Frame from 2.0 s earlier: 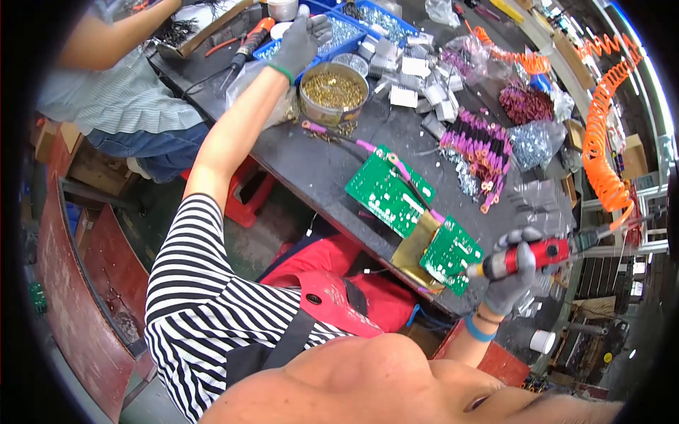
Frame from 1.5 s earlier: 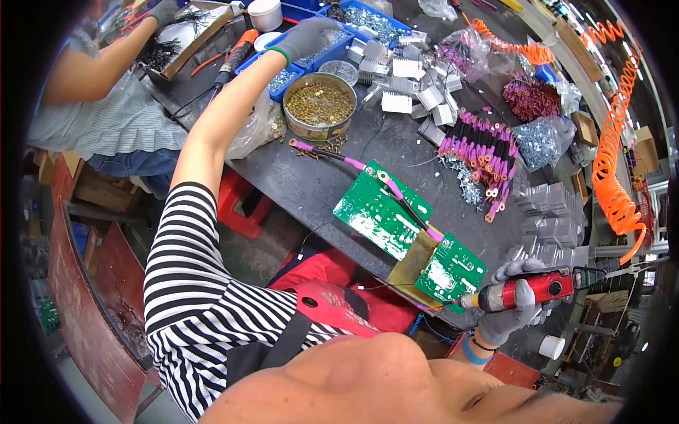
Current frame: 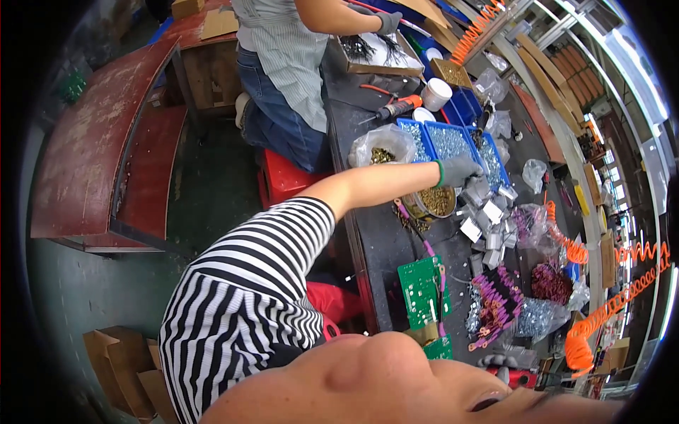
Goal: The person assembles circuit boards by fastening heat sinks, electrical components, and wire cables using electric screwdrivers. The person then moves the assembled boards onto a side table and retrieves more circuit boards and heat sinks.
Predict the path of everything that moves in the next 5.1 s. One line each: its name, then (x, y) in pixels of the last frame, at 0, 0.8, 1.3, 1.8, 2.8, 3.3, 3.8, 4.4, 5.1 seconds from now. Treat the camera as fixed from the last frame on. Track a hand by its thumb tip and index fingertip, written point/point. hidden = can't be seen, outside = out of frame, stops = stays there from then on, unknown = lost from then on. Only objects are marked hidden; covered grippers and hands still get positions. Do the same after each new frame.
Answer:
red pneumatic screwdriver: (513, 378) (496, 376) (490, 374) (488, 376) (487, 379) (486, 379) (509, 327) (505, 304) (513, 326)
left hand: (482, 173)/(482, 178) (408, 326)/(411, 332) (411, 345)/(403, 353) (411, 347)/(404, 355) (410, 342)/(406, 352) (411, 342)/(412, 347) (445, 286)/(448, 283) (436, 291)/(438, 284) (442, 298)/(446, 293)
right hand: (524, 371)/(516, 359) (509, 373)/(515, 349) (510, 363)/(514, 347) (508, 367)/(515, 351) (498, 373)/(511, 353) (493, 373)/(509, 356) (514, 309)/(518, 308) (503, 283)/(507, 284) (526, 310)/(529, 307)

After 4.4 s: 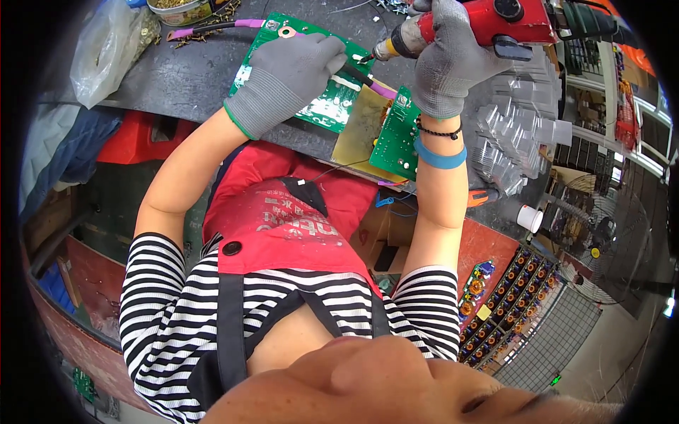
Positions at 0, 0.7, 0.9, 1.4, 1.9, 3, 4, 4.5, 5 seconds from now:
red pneumatic screwdriver: (472, 23) (534, 91) (546, 171) (545, 277) (549, 261) (560, 211) (585, 198) (591, 49) (586, 140)
green circuit board with cable: (403, 132) (403, 132) (403, 132) (403, 132) (403, 132) (412, 142) (415, 146) (415, 146) (409, 148)
left hand: (341, 60)/(337, 49) (351, 71)/(352, 57) (362, 155)/(359, 136) (378, 201)/(384, 180) (395, 185)/(395, 179) (423, 127)/(412, 93) outside unknown
right hand: outside (525, 28)/(525, 21) (585, 115)/(569, 75) (567, 182)/(561, 138) (580, 187)/(576, 144) (540, 124)/(545, 124) (563, 122)/(561, 102) (485, 65)/(488, 57) (382, 116)/(394, 90)

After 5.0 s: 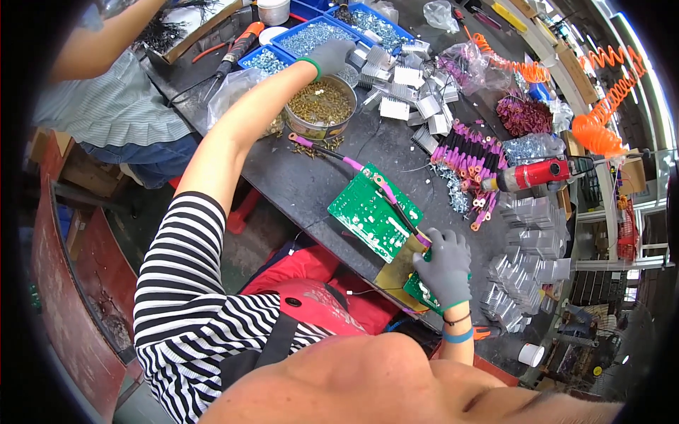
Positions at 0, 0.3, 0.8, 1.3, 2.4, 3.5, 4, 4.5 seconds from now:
green circuit board with cable: (375, 212) (375, 212) (387, 216) (371, 252) (371, 245) (57, 324) hidden hidden
green circuit board with cable: (433, 280) (443, 289) (475, 310) (441, 286) (442, 272) hidden (437, 266) (195, 334)
left hand: (344, 61)/(353, 50) (354, 130)/(340, 124) (383, 198)/(385, 178) (386, 294)/(393, 287) (395, 295)/(401, 289) unknown
right hand: (419, 255)/(431, 237) (446, 254)/(453, 253) (519, 313)/(516, 302) (487, 295)/(478, 282) (459, 283)/(468, 271) (471, 249)/(485, 248) (486, 272)/(491, 267) (256, 305)/(258, 301)

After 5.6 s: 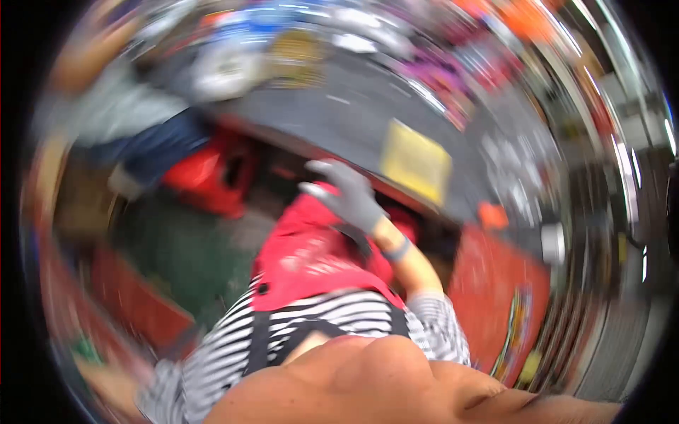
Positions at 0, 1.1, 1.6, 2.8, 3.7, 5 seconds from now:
green circuit board with copper coil: hidden (498, 286) (496, 292) (373, 135) (405, 136) (405, 136)
green circuit board with copper coil: hidden (519, 341) (506, 334) (444, 168) stops
orange and black electric screwdriver: (496, 216) (496, 216) (496, 216) (496, 216) (453, 244) (434, 242)
left hand: (112, 161)/(108, 157) (469, 251)/(489, 247) (486, 295)/(500, 292) (357, 144)/(372, 128) (495, 132)/(494, 113) (460, 112)/(480, 83)
right hand: (313, 188)/(319, 166) (507, 301)/(508, 307) (506, 337)/(509, 339) (440, 170)/(455, 179) (450, 245)/(453, 229) (420, 254)/(433, 239)

